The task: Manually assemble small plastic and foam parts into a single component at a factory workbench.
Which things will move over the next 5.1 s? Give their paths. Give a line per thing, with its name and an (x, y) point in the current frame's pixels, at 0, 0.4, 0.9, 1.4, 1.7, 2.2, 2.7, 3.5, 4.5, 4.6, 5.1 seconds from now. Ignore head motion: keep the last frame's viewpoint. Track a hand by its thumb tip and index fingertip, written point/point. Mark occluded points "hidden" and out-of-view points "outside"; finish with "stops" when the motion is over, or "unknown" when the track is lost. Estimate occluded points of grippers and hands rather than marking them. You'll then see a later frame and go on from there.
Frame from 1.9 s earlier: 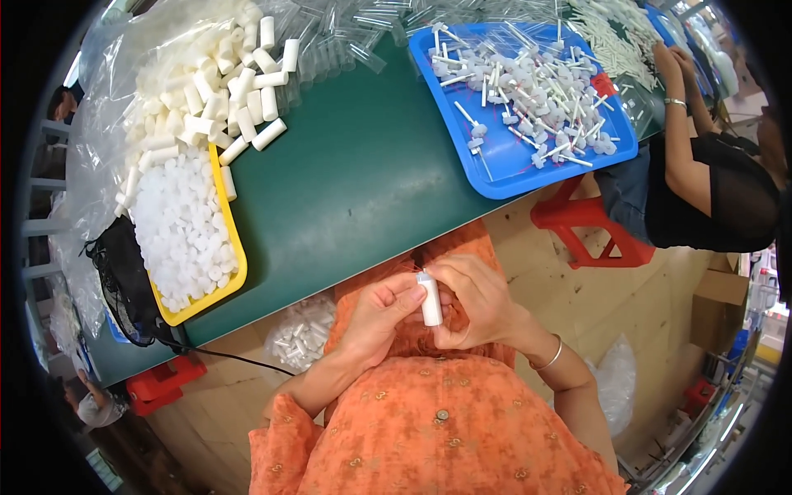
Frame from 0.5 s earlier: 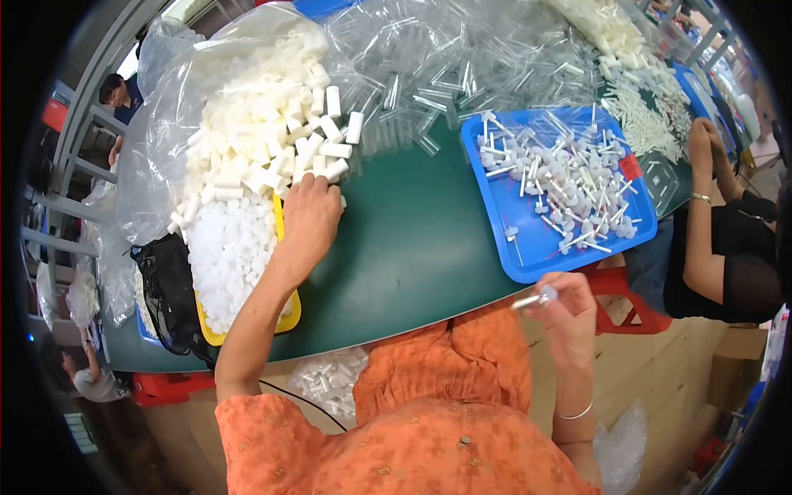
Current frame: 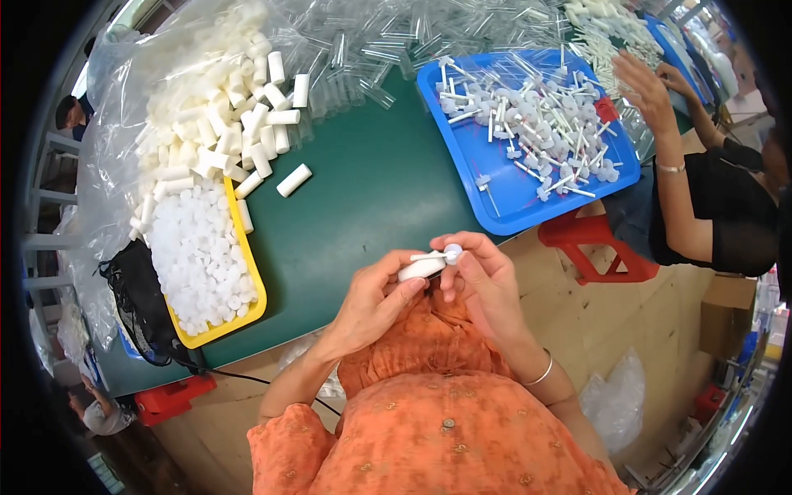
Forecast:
plastic cap with white stick: (449, 254) (450, 259) (448, 269) (456, 271) (461, 272) (471, 274) (452, 278) (431, 289) (442, 278) (438, 277) (431, 306)
white foam cylinder: (421, 269) (426, 276) (423, 275) (421, 261) (429, 276) (441, 271) (427, 285) (435, 311) (448, 296) (447, 297) (436, 331)
clear plastic tube: hidden hidden hidden hidden hidden (416, 274) (423, 286) (435, 313) (450, 297) (448, 298) (438, 333)
left hand: (418, 278)/(426, 256) (423, 288)/(426, 267) (420, 288)/(424, 266) (418, 248)/(427, 222) (371, 109)/(385, 94) (420, 284)/(433, 257) (411, 299)/(420, 282) (433, 299)/(443, 303) (434, 280)/(451, 276) (430, 284)/(447, 280) (427, 310)/(439, 307)
right hand: (462, 255)/(448, 242) (466, 257)/(448, 248) (455, 276)/(450, 258) (436, 272)/(438, 257) (443, 284)/(448, 273) (456, 282)/(449, 263) (446, 296)/(444, 271) (452, 310)/(443, 301) (460, 283)/(441, 303) (458, 284)/(437, 308) (442, 346)/(442, 300)

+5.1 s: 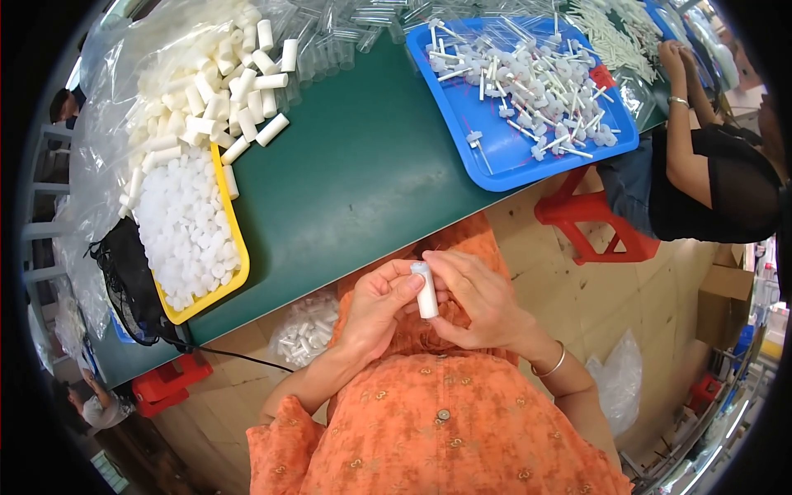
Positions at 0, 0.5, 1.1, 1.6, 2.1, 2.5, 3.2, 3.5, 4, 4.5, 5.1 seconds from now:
plastic cap with white stick: (420, 269) (420, 286) hidden hidden hidden hidden hidden hidden hidden hidden hidden
plastic cap with white stick: hidden hidden hidden (536, 133) (470, 206) (450, 207) (442, 234) (429, 232) hidden hidden hidden
white foam cylinder: (272, 129) (272, 129) (272, 129) (277, 129) (281, 130) (424, 216) (419, 231) (403, 223) (415, 188) (405, 232) (412, 224)
left hand: (416, 273)/(428, 270) (421, 298)/(427, 284) (337, 347)/(341, 329) (380, 21)/(382, 14) (283, 149)/(278, 137) (424, 233)/(424, 215) (424, 249)/(422, 224) (402, 232)/(412, 219) (401, 160)/(420, 128) (404, 83)/(390, 48) (392, 191)/(427, 186)
right hand: (432, 313)/(431, 260) (424, 329)/(418, 276) (538, 158)/(533, 145) (541, 143)/(534, 126) (483, 209)/(475, 191) (469, 202)/(447, 193) (445, 247)/(442, 221) (436, 246)/(434, 222) (428, 212)/(432, 196) (424, 246)/(425, 227) (427, 237)/(406, 214)

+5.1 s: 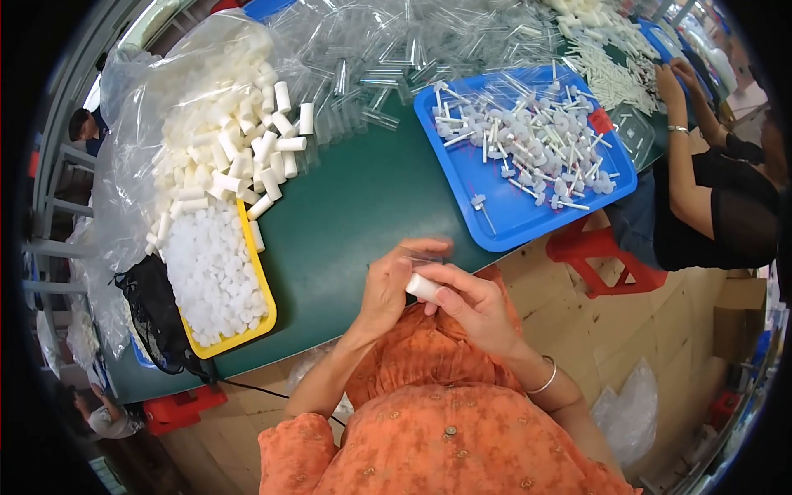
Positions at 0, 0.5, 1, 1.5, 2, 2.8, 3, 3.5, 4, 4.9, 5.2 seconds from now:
plastic cap with white stick: hidden hidden (453, 287) (437, 328) (442, 293) (441, 298) (439, 294) (439, 297) (429, 313) (367, 348) hidden
white foam cylinder: (422, 287) (436, 287) (429, 295) (428, 330) (442, 306) (447, 316) (445, 313) (447, 316) (437, 336) (357, 363) hidden
clear plastic tube: (424, 260) (413, 294) (426, 296) (427, 331) (443, 309) (448, 318) (446, 315) (448, 318) (438, 338) (357, 364) hidden
left hand: (404, 259)/(437, 247) (429, 302)/(430, 274) (424, 310)/(429, 293) (426, 319)/(421, 330) (443, 302)/(448, 297) (432, 303)/(449, 298) (426, 298)/(446, 296) (429, 301)/(448, 300) (421, 317)/(444, 316) (359, 350)/(364, 355) (348, 378)/(338, 367)
right hand: (436, 295)/(417, 274) (455, 293)/(439, 278) (459, 304)/(455, 286) (439, 332)/(446, 321) (451, 316)/(432, 313) (456, 303)/(438, 324) (456, 296)/(436, 318) (454, 303)/(434, 323) (443, 353)/(436, 308) (457, 323)/(463, 273) (605, 153)/(613, 138)

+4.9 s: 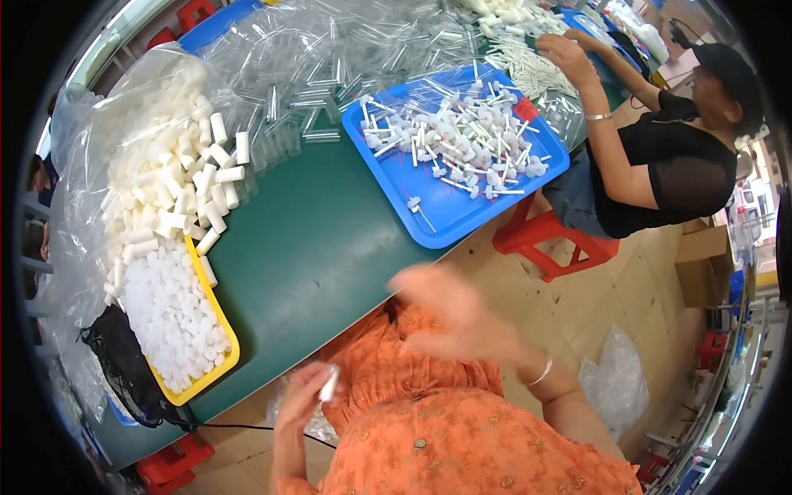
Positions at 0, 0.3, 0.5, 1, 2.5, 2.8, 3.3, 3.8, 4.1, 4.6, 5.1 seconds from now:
pile of plastic caps with sticks: (468, 141) (468, 141) (464, 141) (424, 142) (422, 153) stops
plastic cap with white stick: hidden hidden hidden hidden (496, 155) (496, 155) (505, 167) (379, 284) (404, 278) (393, 250) (381, 280)
clear plastic tube: hidden hidden hidden hidden hidden hidden hidden hidden hidden (299, 237) (273, 189)
left hand: (327, 373)/(333, 377) (323, 403)/(311, 394) (383, 316)/(367, 280) (424, 257)/(401, 214) (354, 282)/(357, 261) (349, 285)/(351, 265) (286, 166)/(288, 157) (284, 132)/(273, 132) (298, 147)/(286, 148) (308, 258)/(294, 244) (224, 192)/(232, 175)
right hand: (414, 326)/(409, 276) (533, 140)/(539, 124) (509, 141)/(518, 126) (439, 155)/(452, 125) (528, 108)/(531, 112) (519, 135)/(518, 125) (506, 182)/(499, 159) (387, 288)/(373, 273) (406, 278)/(397, 262) (402, 248)/(385, 235) (392, 277)/(378, 263)

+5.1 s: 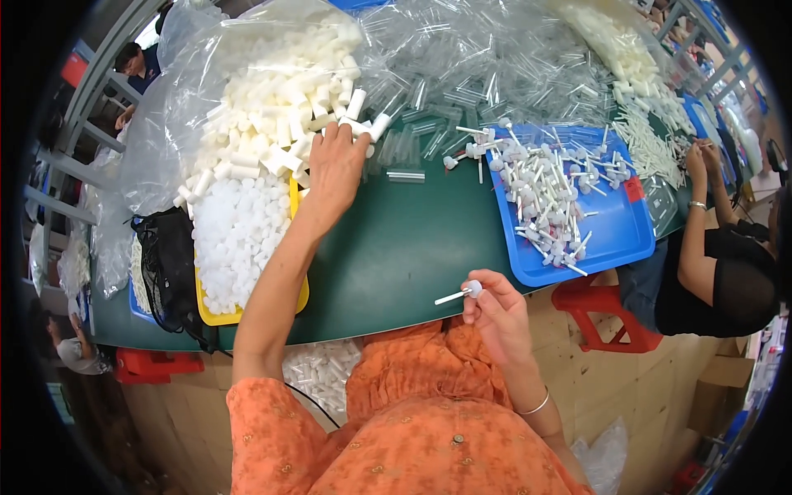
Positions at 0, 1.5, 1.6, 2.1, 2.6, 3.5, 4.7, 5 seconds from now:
plastic cap with white stick: (468, 291) (459, 298) (458, 298) (478, 292) (500, 286) (457, 330) (466, 311) (465, 316)
clear plastic tube: (406, 176) (406, 176) (406, 176) (415, 172) (453, 277) (447, 332) (474, 329) (477, 332)
white foam cylinder: hidden (437, 299) (435, 300) (437, 283) (475, 277) (447, 331) (471, 328) (474, 331)
left hand: (349, 151)/(363, 139) (430, 311)/(436, 284) (430, 309)/(434, 282) (405, 184)/(411, 172) (445, 286)/(457, 268) (442, 332)/(450, 327) (457, 315)/(471, 312) (457, 316)/(470, 313)
right hand: (482, 292)/(474, 275) (458, 296)/(464, 288) (455, 299)/(463, 288) (445, 292)/(448, 278) (487, 288)/(485, 269) (463, 335)/(461, 328) (486, 317)/(464, 329) (483, 320)/(460, 336)

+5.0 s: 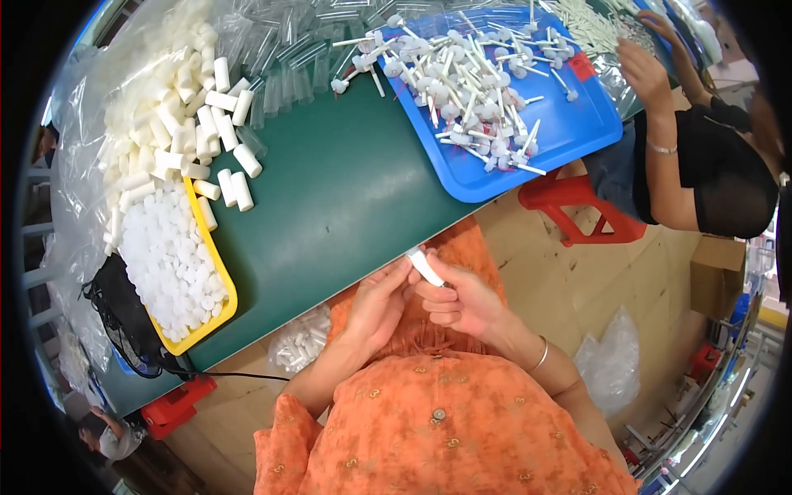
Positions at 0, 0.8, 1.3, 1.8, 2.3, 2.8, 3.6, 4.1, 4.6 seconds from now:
plastic cap with white stick: (413, 252) (392, 272) (408, 287) hidden hidden hidden hidden hidden hidden
clear plastic tube: (428, 271) (401, 301) (410, 318) hidden hidden hidden hidden hidden hidden
white foam cylinder: (427, 269) (400, 294) (409, 311) hidden hidden hidden hidden hidden hidden
plastic cap with white stick: (569, 92) (569, 92) (569, 92) (567, 99) (565, 106) (422, 207) (391, 239) (412, 232) (406, 225)
white foam cylinder: (241, 191) (241, 191) (241, 191) (241, 191) (282, 191) (332, 193) (375, 246) (385, 251) (384, 242)
left hand: (403, 257)/(418, 248) (390, 284)/(407, 268) (402, 293)/(422, 292) (306, 356)/(301, 341) (235, 172)/(239, 162) (315, 209)/(313, 180) (352, 260)/(359, 243) (366, 256)/(378, 244) (369, 255)/(371, 235)
right hand: (434, 252)/(412, 280) (427, 311)/(423, 270) (413, 320)/(412, 278) (562, 93)/(566, 82) (565, 115)/(559, 98) (436, 206)/(418, 201) (400, 248)/(398, 222) (418, 243)/(414, 216) (415, 232)/(412, 208)

